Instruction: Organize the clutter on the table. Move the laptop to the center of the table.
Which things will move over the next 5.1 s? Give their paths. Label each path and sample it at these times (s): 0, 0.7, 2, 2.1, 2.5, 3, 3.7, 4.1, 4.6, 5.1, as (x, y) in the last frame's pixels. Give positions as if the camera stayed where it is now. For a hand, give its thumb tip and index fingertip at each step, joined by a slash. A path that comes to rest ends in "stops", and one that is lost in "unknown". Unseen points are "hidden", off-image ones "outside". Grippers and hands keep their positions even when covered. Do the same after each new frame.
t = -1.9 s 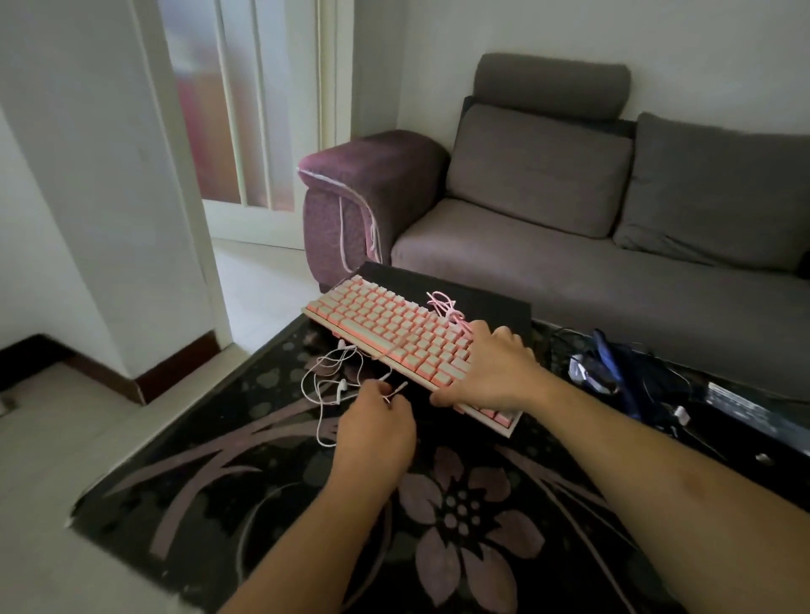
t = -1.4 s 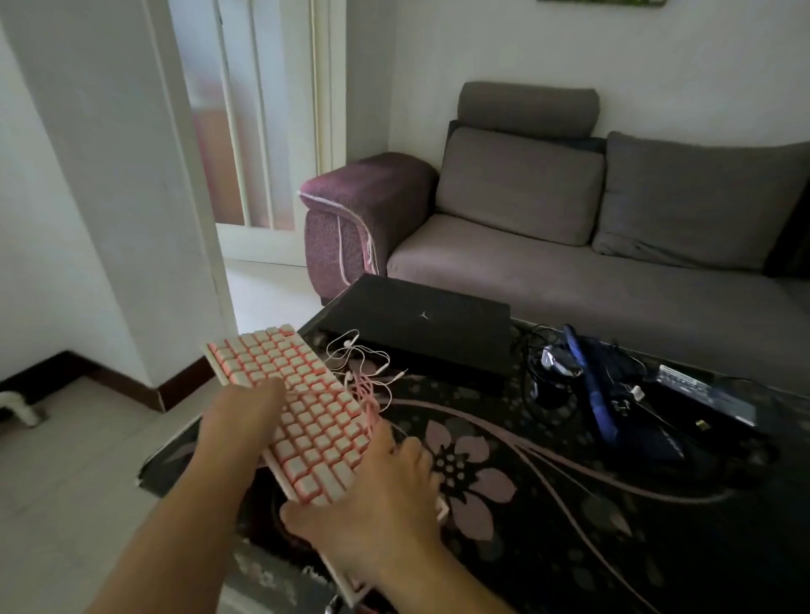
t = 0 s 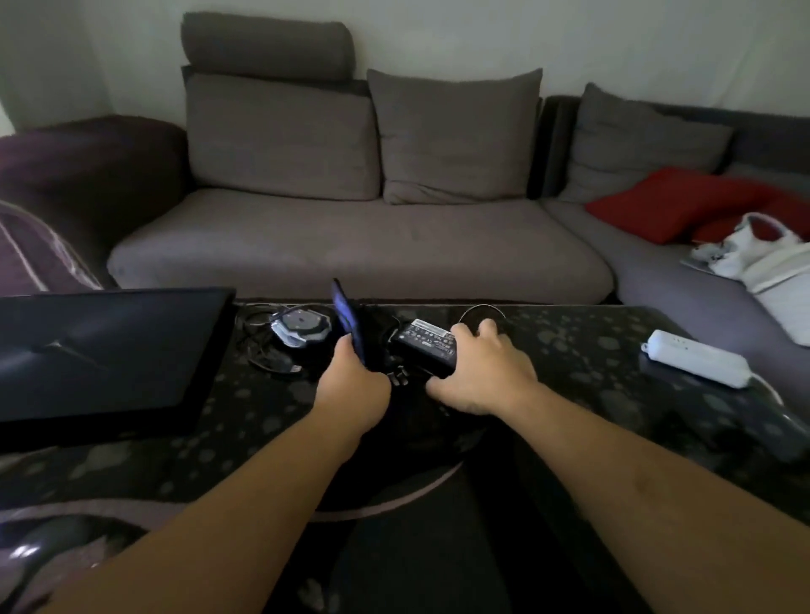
black laptop: (82, 354) (82, 354) (82, 354) (82, 354) (82, 354) (99, 345) (216, 284) (324, 323) (328, 432) (333, 446)
black power adapter brick: (430, 344) (612, 361) (639, 374) stops
folded dark blue mouse pad: (351, 323) (548, 377) (522, 366) stops
black and silver wired mouse: (301, 327) (301, 327) (556, 352) (553, 365) hidden hidden (567, 353) stops
left hand: (376, 376)/(370, 345) (539, 393)/(526, 370) (571, 360)/(573, 358) (528, 376)/(555, 376) (311, 386)/(328, 393) outside (22, 330)/outside (131, 386)/(139, 357) (157, 490)/(155, 458) (155, 494)/(153, 479)
right hand: (427, 384)/(455, 330) (624, 391)/(642, 374) (572, 381)/(555, 327) (566, 404)/(541, 336) (522, 365)/(511, 372) (151, 363)/(198, 351) (280, 305)/(334, 282) (430, 353)/(477, 312) (439, 466)/(491, 416) (449, 473)/(490, 425)

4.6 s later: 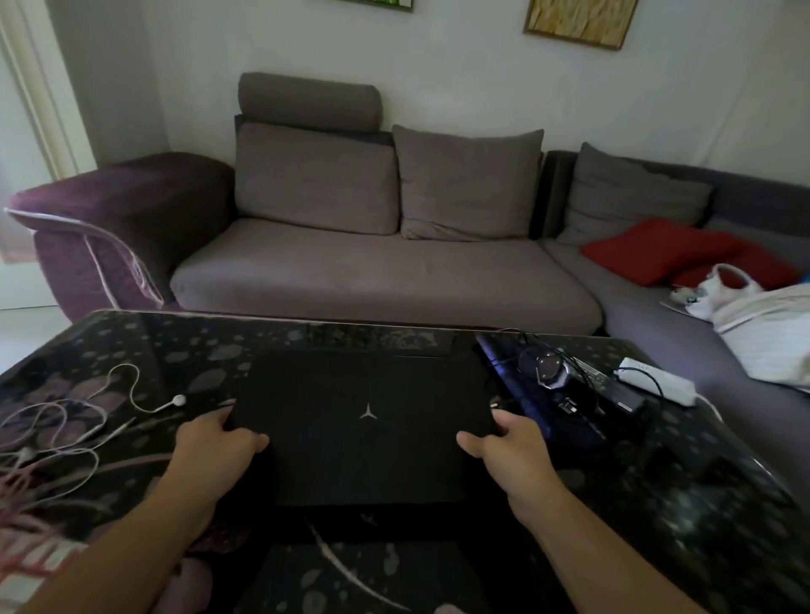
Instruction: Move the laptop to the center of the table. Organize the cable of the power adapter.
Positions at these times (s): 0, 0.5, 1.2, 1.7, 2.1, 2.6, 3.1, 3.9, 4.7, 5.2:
black power adapter brick: (614, 392) (614, 392) (614, 392) (614, 392) (614, 392) (590, 377) (612, 376) (663, 257) (416, 433) (312, 388)
thin black adapter cable: hidden hidden hidden hidden hidden hidden hidden (602, 299) (519, 336) (487, 307)
left hand: (264, 444)/(257, 425) (267, 444)/(255, 440) (273, 439)/(265, 439) (274, 440)/(267, 439) (283, 440)/(254, 403) (501, 437)/(510, 417) (512, 438)/(518, 423) (564, 407)/(586, 399) (460, 433)/(457, 422) (340, 366)/(342, 371)
right hand: (455, 439)/(492, 411) (462, 448)/(491, 419) (475, 450)/(504, 423) (468, 447)/(491, 424) (474, 437)/(496, 410) (617, 408)/(625, 387) (624, 395)/(657, 374) (694, 281)/(747, 257) (539, 327)/(509, 311) (718, 276)/(712, 284)

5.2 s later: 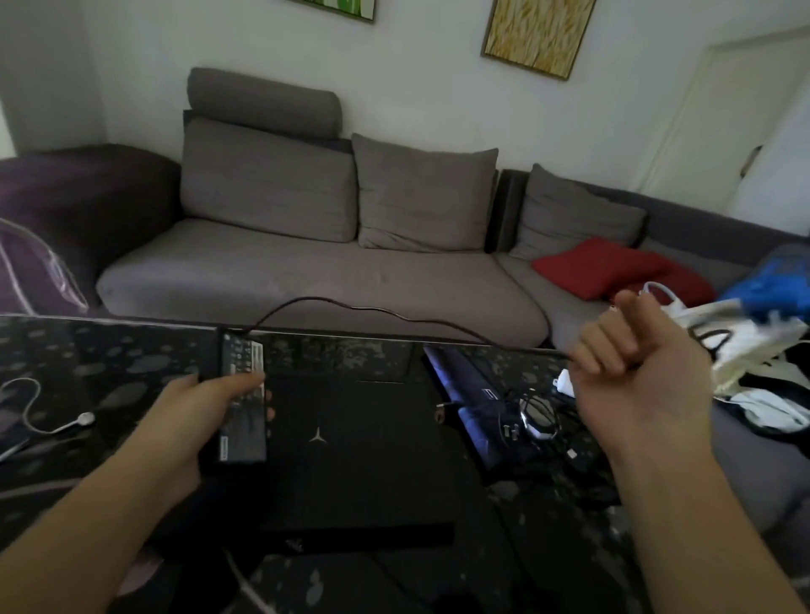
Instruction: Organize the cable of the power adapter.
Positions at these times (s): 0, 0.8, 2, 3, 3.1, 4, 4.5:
black power adapter brick: (243, 403) (355, 434) (258, 398) (326, 428) (308, 423) (325, 436) (335, 450)
thin black adapter cable: (418, 320) (438, 343) (409, 382) (414, 371) (433, 365) (402, 469) (406, 374)
left hand: (266, 380)/(270, 385) (373, 394)/(405, 399) (270, 361)/(279, 355) (349, 398)/(371, 388) (328, 393)/(346, 380) (347, 397)/(379, 401) (369, 432)/(389, 414)
right hand: (628, 295)/(621, 303) (367, 468)/(356, 443) (550, 365)/(554, 353) (485, 374)/(478, 358) (549, 371)/(534, 356) (358, 442)/(367, 467) (402, 400)/(377, 437)

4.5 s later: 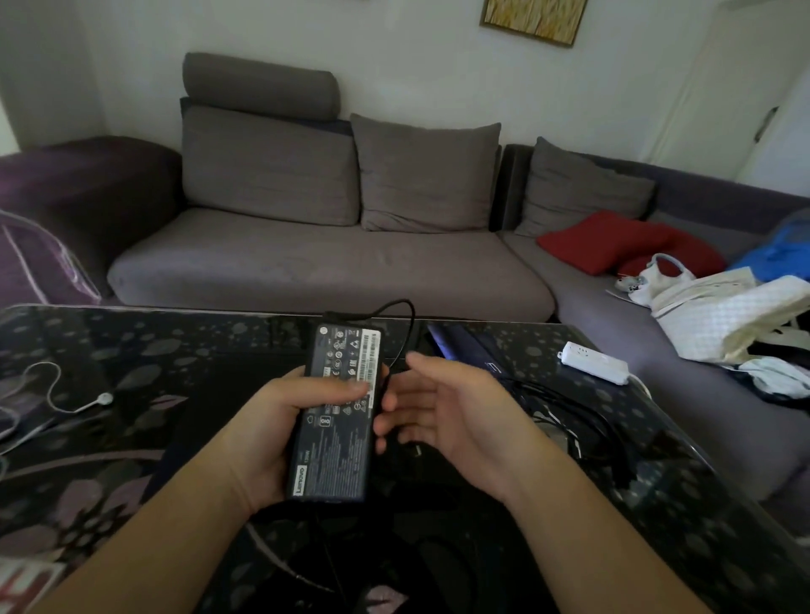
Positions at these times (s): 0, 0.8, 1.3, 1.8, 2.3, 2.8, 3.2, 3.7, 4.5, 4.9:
black power adapter brick: (337, 411) (345, 394) (360, 436) (360, 425) (397, 415) (421, 426) (416, 402) (414, 424) (396, 398) (495, 284)
black and silver wired mouse: (559, 433) (559, 433) (559, 433) (575, 446) (620, 544) outside (728, 611) (728, 611) (728, 611) hidden
thin black adapter cable: (405, 342) (447, 383) (399, 390) (395, 397) (433, 384) (455, 373) (456, 373) (481, 327) (449, 362) (552, 269)
left hand: (369, 396)/(390, 381) (350, 348)/(387, 355) (385, 391)/(396, 381) (377, 376)/(395, 364) (420, 371)/(442, 362) (451, 383)/(467, 366) (441, 377)/(452, 358) (424, 393)/(430, 334) (403, 371)/(415, 312) (459, 352)/(423, 300)
right hand: (402, 368)/(379, 403) (385, 377)/(367, 379) (374, 400)/(362, 405) (499, 412)/(511, 376) (551, 452)/(588, 474) (601, 473)/(589, 456) (393, 480)/(461, 336) (497, 387)/(493, 367) (385, 471)/(442, 422) (483, 325)/(517, 311)

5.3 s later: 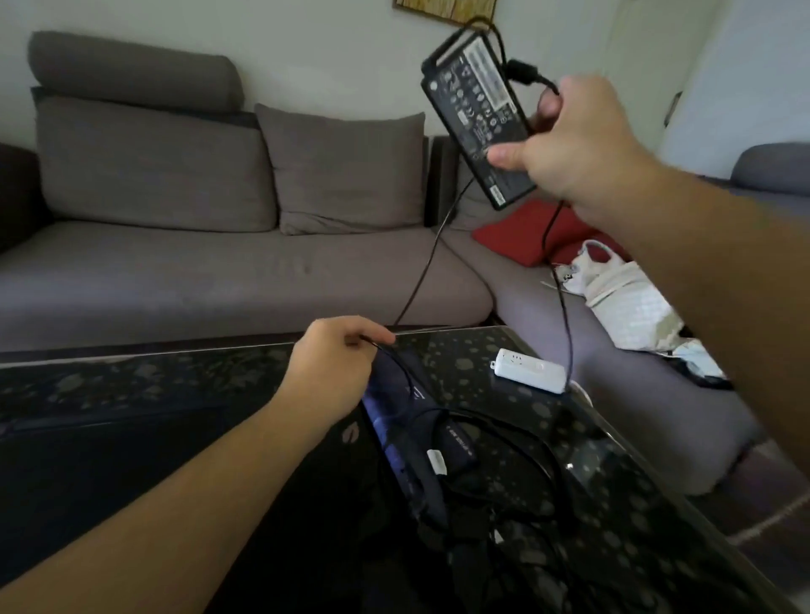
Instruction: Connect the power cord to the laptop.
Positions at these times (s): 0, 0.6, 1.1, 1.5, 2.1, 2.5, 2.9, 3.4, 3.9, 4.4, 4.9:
black laptop: (114, 468) (114, 468) (114, 468) (114, 468) (114, 468) (114, 468) (114, 468) (114, 468) (114, 468) (215, 500) (178, 522)
black power adapter brick: (481, 120) (427, 383) (422, 374) stops
thin black adapter cable: (437, 241) (408, 395) (393, 280) (293, 362) (364, 316) (237, 316) (177, 356) (344, 289) (289, 369) (318, 362) (266, 304)
left hand: (359, 356)/(395, 348) (360, 451)/(399, 440) (366, 357)/(377, 365) (237, 292)/(263, 310) (182, 305)/(210, 323) (135, 341)/(161, 349) (162, 373)/(177, 354) (168, 447)/(156, 402) (182, 446)/(151, 395) (177, 452)/(146, 400) (107, 464)/(52, 358)
right hand: (477, 152)/(544, 118) (446, 381)/(448, 358) (409, 289)/(411, 319) (507, 367)/(505, 373) (546, 74)/(512, 90) (333, 320)/(320, 273) (107, 312)/(115, 346) (261, 132)/(276, 163) (303, 381)/(308, 388) (298, 381)/(328, 383) (254, 299)/(252, 325)

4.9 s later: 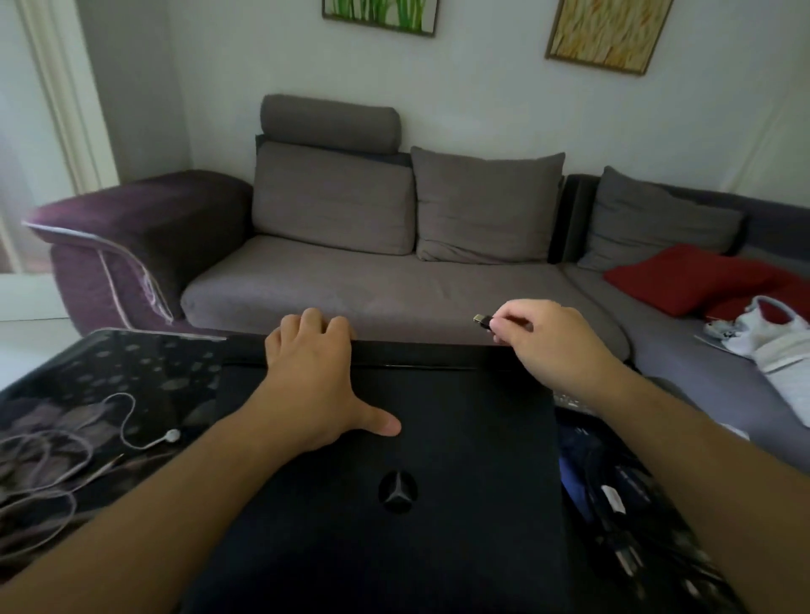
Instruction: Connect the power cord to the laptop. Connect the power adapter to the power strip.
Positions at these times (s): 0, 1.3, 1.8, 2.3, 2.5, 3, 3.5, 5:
black laptop: (397, 487) (393, 546) (388, 558) (401, 529) (405, 489) (389, 473) (387, 491) (387, 491)
thin black adapter cable: (494, 324) (391, 334) (380, 341) (450, 285) (437, 288) (440, 378) stops
left hand: (406, 426)/(358, 343) (402, 426)/(360, 334) (399, 429)/(358, 345) (394, 396)/(369, 336) (387, 368)/(368, 322) (379, 383)/(360, 375) (374, 392)/(357, 391) (468, 430)/(470, 428)
right hand: (494, 320)/(491, 340) (370, 318)/(371, 338) (372, 330)/(373, 351) (538, 334)/(550, 357) (553, 331)/(590, 359) (504, 395)/(510, 413) (530, 390)/(538, 396) (639, 418)/(662, 418)

